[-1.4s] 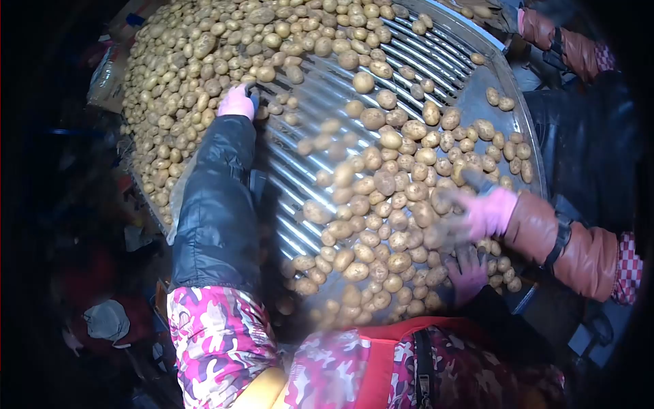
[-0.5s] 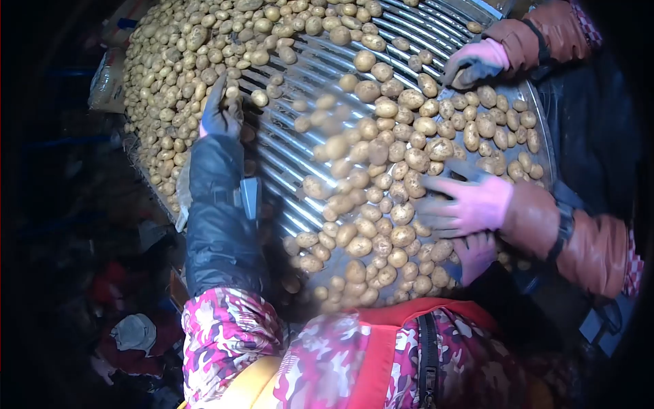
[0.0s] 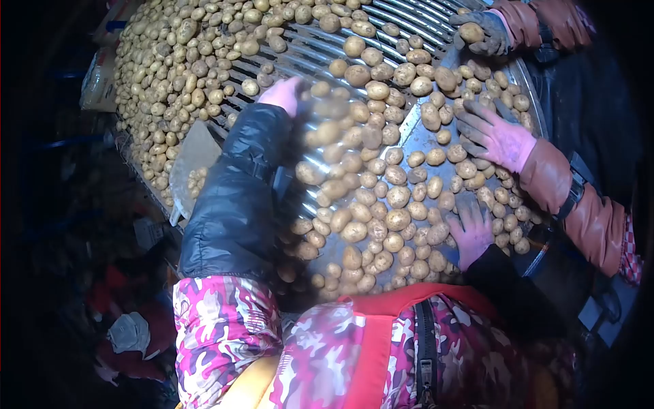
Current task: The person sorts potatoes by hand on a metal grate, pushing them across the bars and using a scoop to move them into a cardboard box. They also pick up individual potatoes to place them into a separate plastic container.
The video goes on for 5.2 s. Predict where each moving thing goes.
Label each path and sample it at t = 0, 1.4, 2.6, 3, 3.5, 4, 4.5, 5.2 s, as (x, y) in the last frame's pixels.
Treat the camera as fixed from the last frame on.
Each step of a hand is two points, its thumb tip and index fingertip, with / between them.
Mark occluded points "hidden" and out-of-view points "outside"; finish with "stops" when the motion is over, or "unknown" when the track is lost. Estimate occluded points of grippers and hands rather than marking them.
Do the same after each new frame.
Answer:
handful of small potatoes: hidden hidden (331, 248) (308, 334) hidden hidden hidden hidden
left hand: (309, 100)/(299, 83) (368, 204)/(361, 192) (331, 247)/(335, 217) (293, 326)/(298, 311) (280, 368)/(284, 361) (286, 346)/(281, 338) (309, 290)/(300, 276) (331, 233)/(326, 212)
right hand: (452, 243)/(448, 214) (441, 243)/(447, 211) (441, 237)/(447, 210) (380, 267)/(367, 249) (328, 242)/(302, 233) (391, 227)/(381, 203) (387, 255)/(373, 232) (422, 311)/(417, 296)

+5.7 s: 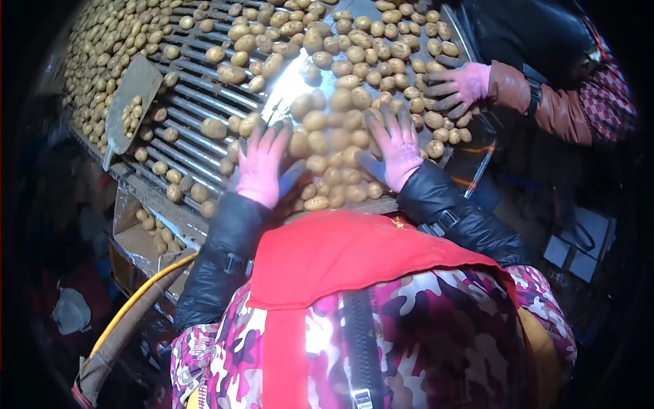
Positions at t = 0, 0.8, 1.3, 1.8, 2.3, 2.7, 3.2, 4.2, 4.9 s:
translucent plastic scoop: (133, 104) (133, 104) (133, 104) (133, 104) (130, 104) (221, 107) (266, 142) (243, 263) (256, 345)
batch of small potatoes: (132, 116) (132, 116) (132, 116) (132, 116) (132, 116) (211, 119) (255, 160) (251, 285) hidden
left hand: (293, 163)/(285, 127) (287, 177)/(280, 133) (323, 179)/(323, 144) (151, 136)/(155, 133) (129, 129)/(136, 121) (203, 154)/(213, 148) (215, 230)/(210, 223) (250, 322)/(259, 327) (256, 368)/(269, 374)
right hand: (361, 163)/(366, 122) (386, 153)/(395, 124) (392, 126)/(394, 99) (307, 114)/(300, 76) (333, 150)/(324, 119) (297, 122)/(293, 90) (319, 139)/(306, 135) (296, 131)/(289, 117) (309, 162)/(289, 151)

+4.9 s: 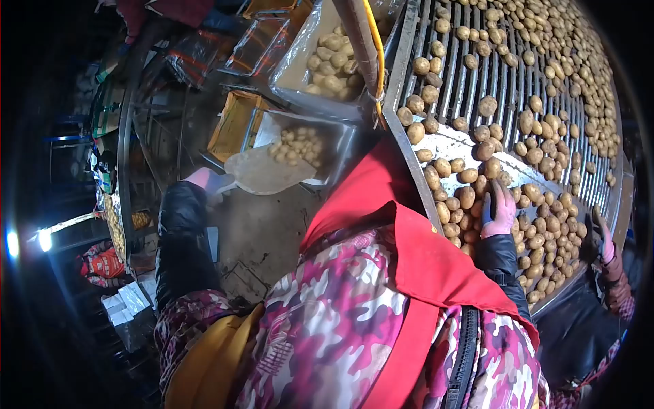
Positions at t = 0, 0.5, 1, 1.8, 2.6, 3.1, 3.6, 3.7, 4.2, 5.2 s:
translucent plastic scoop: (268, 170) (249, 109) (339, 37) (332, 25) stops
left hand: (234, 176)/(224, 192) (203, 147)/(211, 157) (279, 36)/(278, 41) (448, 123)/(455, 91) (475, 5)/outside outside outside outside (529, 0)/(527, 9) outside
right hand: (488, 197)/(494, 180) (489, 200)/(496, 183) (489, 210)/(497, 197) (494, 219)/(517, 204) (503, 230)/(524, 222) (505, 227)/(524, 217) (503, 232)/(522, 230) (501, 233)/(521, 231) (512, 236)/(518, 230) (499, 240)/(517, 234)

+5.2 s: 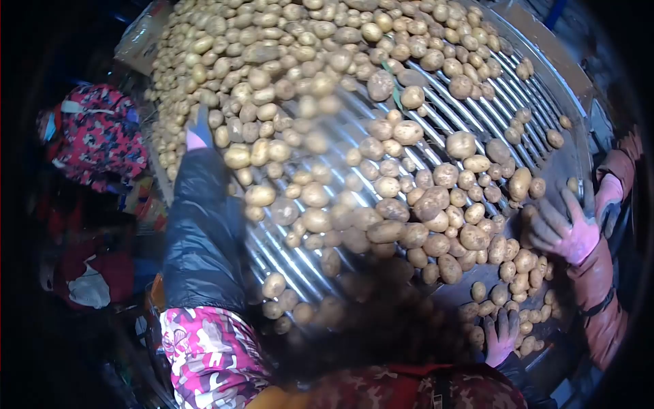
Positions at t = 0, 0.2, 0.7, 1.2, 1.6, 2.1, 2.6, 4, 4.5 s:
left hand: (205, 105)/(207, 113) (227, 75)/(236, 83) (251, 56)/(269, 65) (393, 47)/(393, 47) (452, 263)/(460, 232) (278, 133)/(250, 114) (390, 268)/(385, 237) outside/(316, 402) (197, 384)/(195, 372)
right hand: (477, 340)/(492, 318) (479, 323)/(485, 301) (535, 265)/(530, 253) (484, 298)/(482, 280) (473, 343)/(487, 312) (468, 336)/(484, 314) (470, 333)/(486, 312) (467, 325)/(481, 307) (466, 329)/(480, 312)

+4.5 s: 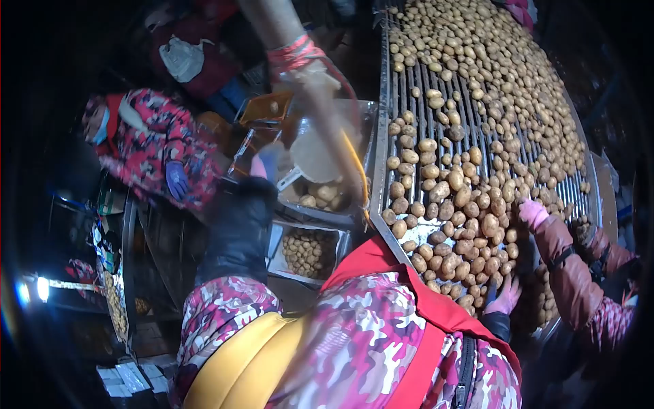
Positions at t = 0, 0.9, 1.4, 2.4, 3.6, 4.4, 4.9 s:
left hand: (282, 147)/(286, 144) (467, 216)/(485, 191) (433, 198)/(430, 186) (462, 112)/(452, 96) (451, 238)/(451, 227) (432, 218)/(429, 204) (465, 156)/(475, 135)
right hand: (494, 282)/(510, 271) (473, 221)/(478, 199) (495, 240)/(507, 219) (492, 250)/(506, 233) (492, 249)/(503, 236) (493, 253)/(503, 239) (491, 256)/(503, 239)

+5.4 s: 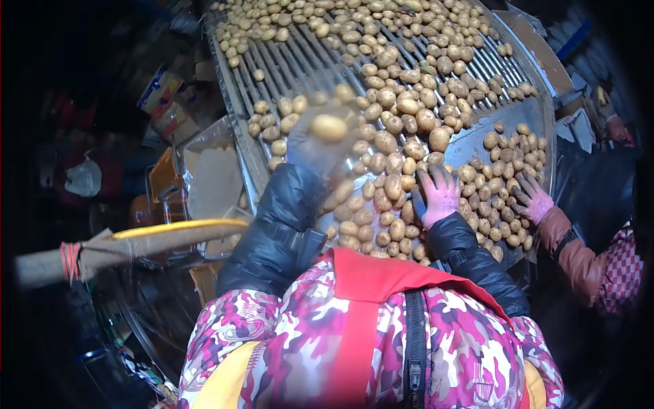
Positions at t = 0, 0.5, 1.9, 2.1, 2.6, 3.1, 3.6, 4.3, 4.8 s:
oval yellow potato: (329, 128) (302, 203) (236, 282) (238, 283) hidden hidden hidden hidden hidden
pair of potatoes: hidden hidden hidden hidden hidden hidden hidden (328, 224) (259, 279)
left hand: (316, 110)/(331, 104) (316, 211)/(304, 180) (204, 280)/(223, 263) (224, 276)/(231, 264) (253, 247)/(256, 239) (356, 182)/(359, 157) (351, 183)/(355, 167) (320, 201)/(345, 198) (232, 275)/(247, 265)
right hand: (416, 191)/(422, 171) (414, 192)/(419, 170) (416, 190)/(419, 171) (416, 188)/(419, 168) (416, 194)/(421, 173) (425, 182)/(430, 164) (396, 165)/(405, 143) (334, 221)/(323, 187) (356, 220)/(349, 206)

